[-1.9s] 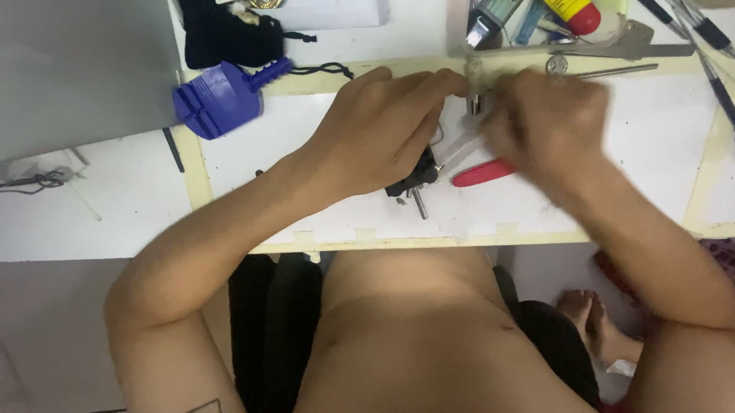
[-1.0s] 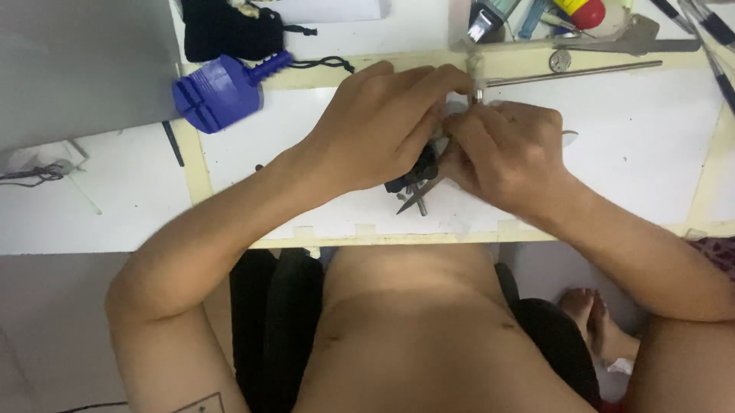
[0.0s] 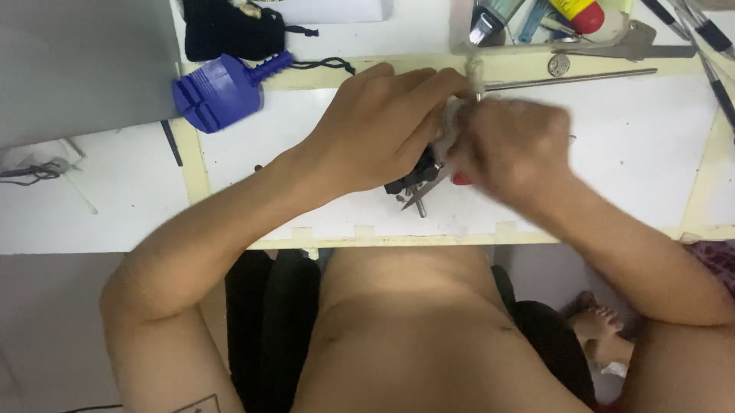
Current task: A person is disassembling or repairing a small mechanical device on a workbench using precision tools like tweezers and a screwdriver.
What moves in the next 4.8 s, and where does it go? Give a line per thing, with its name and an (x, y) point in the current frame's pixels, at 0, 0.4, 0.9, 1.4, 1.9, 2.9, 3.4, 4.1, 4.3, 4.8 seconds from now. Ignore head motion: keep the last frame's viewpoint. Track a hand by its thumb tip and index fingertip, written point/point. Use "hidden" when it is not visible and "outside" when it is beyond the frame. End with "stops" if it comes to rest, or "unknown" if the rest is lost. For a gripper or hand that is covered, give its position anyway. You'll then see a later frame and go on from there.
flat metal needle file: (434, 182) (429, 189) (467, 135) (429, 188) (465, 140) (440, 175) (463, 138) (460, 139) (442, 168) (443, 168)
right hand: (486, 124)/(478, 128) (484, 138)/(478, 145) (514, 97)/(499, 100) (481, 131)/(478, 149) (504, 107)/(491, 102) (492, 119)/(484, 131) (504, 99)/(505, 106) (511, 104)/(499, 111) (487, 115)/(479, 130) (500, 111)/(474, 120)

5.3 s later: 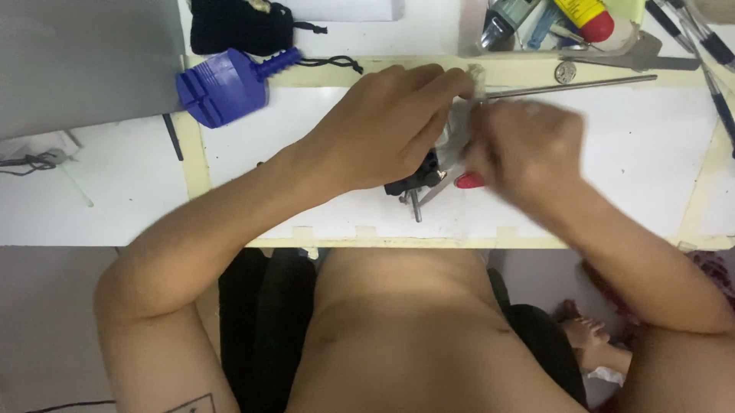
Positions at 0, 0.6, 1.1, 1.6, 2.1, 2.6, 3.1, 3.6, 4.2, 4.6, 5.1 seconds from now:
flat metal needle file: (446, 181) (455, 188) (468, 174) (435, 188) (470, 145) (431, 192) (514, 148) (501, 159) (434, 203) (457, 179) (443, 191)
right hand: (505, 129)/(486, 141) (503, 129)/(492, 138) (507, 112)/(497, 114) (478, 131)/(488, 159) (526, 106)/(511, 87) (487, 134)/(467, 136) (593, 75)/(602, 76) (572, 84)/(565, 87) (482, 126)/(476, 126) (502, 106)/(495, 105) (497, 113)/(492, 113)

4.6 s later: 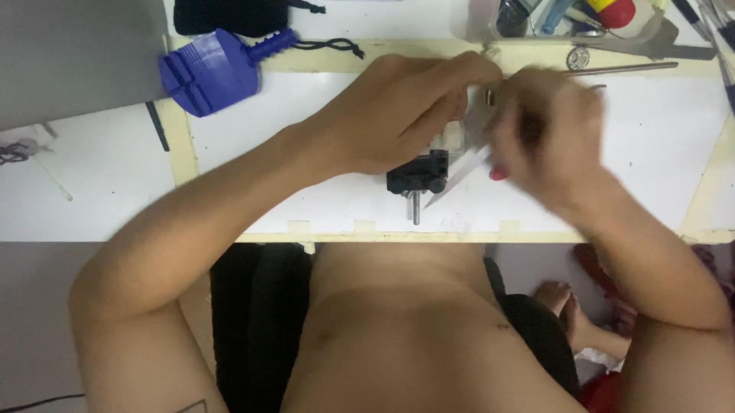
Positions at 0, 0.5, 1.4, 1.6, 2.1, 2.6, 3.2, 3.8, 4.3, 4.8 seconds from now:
flat metal needle file: (463, 176) (448, 187) (474, 160) (429, 200) (473, 159) (428, 205) (434, 201) (437, 195) (462, 177) (442, 190)
left hand: (446, 99)/(490, 87) (449, 93)/(490, 89) (448, 91)/(506, 71) (443, 95)/(500, 77) (457, 96)/(504, 80) (444, 97)/(497, 87) (448, 97)/(493, 91) (446, 99)/(491, 95) (460, 103)/(488, 101) (456, 100)/(488, 102)
right hand: (513, 98)/(507, 97) (507, 105)/(502, 105) (526, 97)/(532, 86) (489, 124)/(493, 123) (524, 94)/(535, 89) (489, 136)/(483, 149) (502, 135)/(499, 152) (496, 125)/(517, 155) (521, 111)/(523, 118) (499, 124)/(498, 140)

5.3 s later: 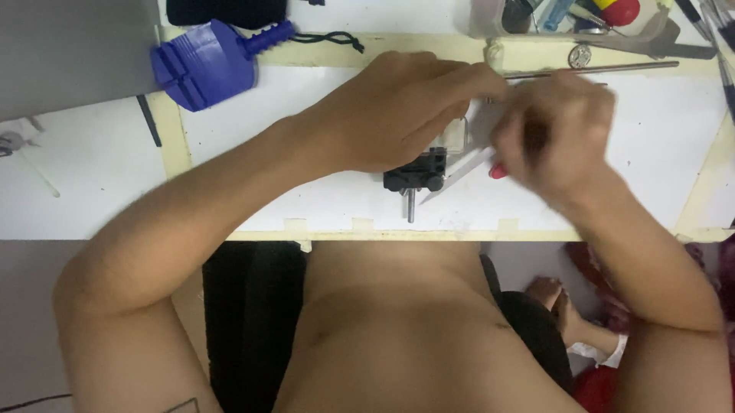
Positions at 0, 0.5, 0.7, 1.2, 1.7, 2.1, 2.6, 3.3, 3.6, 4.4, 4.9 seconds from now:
flat metal needle file: (459, 174) (434, 194) (453, 179) (436, 193) (468, 167) (452, 178) (436, 191) (450, 179) (424, 197) (450, 176) (463, 166)
right hand: (513, 109)/(516, 120) (502, 126)/(497, 140) (517, 111)/(517, 120) (497, 128)/(499, 145) (524, 103)/(531, 101) (516, 118)/(511, 123) (511, 123)/(498, 134) (517, 117)/(512, 121) (494, 129)/(486, 140) (519, 108)/(510, 114) (529, 104)/(524, 100)

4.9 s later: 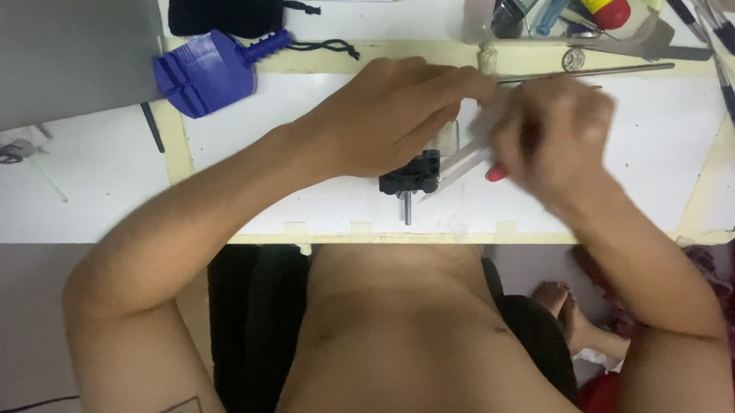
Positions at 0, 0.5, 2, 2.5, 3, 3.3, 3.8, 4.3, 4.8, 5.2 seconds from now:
flat metal needle file: (461, 170) (425, 199) (451, 179) (454, 169) (434, 188) (432, 185) (480, 148) (436, 182) (449, 176) (472, 156)
small black vise with metal screw: (409, 174) (409, 175) (408, 175) (408, 172) (416, 173) (421, 173) (424, 172) (422, 173) (417, 176) (414, 178)
left hand: (447, 104)/(477, 102) (446, 105)/(475, 104) (444, 104)/(478, 102) (447, 98)/(475, 97) (415, 108)/(461, 90) (384, 117)/(425, 108) (384, 115)/(422, 111) (395, 113)/(440, 99) (402, 111)/(456, 99) (401, 110)/(487, 79)
right hand: (525, 109)/(519, 104) (489, 129)/(485, 132) (509, 111)/(510, 109) (523, 111)/(509, 110) (504, 120)/(498, 125) (504, 118)/(503, 110) (540, 97)/(531, 94) (521, 129)/(495, 112) (508, 112)/(506, 104) (522, 102)/(510, 105)

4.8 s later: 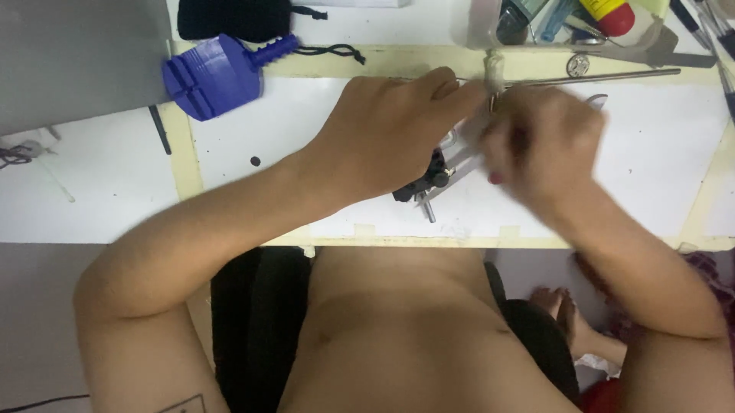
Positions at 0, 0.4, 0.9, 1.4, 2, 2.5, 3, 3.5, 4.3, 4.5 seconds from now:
flat metal needle file: (452, 178) (475, 158) (435, 196) (458, 178) (441, 192) (468, 165) (431, 202) (470, 166) (431, 199) (471, 167)
left hand: (406, 113)/(461, 101) (406, 112)/(492, 82) (416, 117)/(507, 77) (421, 115)/(517, 81) (430, 120)/(518, 86) (426, 113)/(518, 85) (422, 118)/(512, 90) (419, 115)/(514, 88) (420, 114)/(512, 83) (422, 112)/(516, 81)
right hand: (512, 114)/(511, 107) (526, 105)/(514, 107) (503, 123)/(495, 120) (513, 112)/(513, 110) (496, 121)/(496, 124) (522, 95)/(528, 94) (498, 137)/(492, 130) (529, 108)/(530, 101) (495, 128)/(498, 117) (521, 104)/(529, 97)

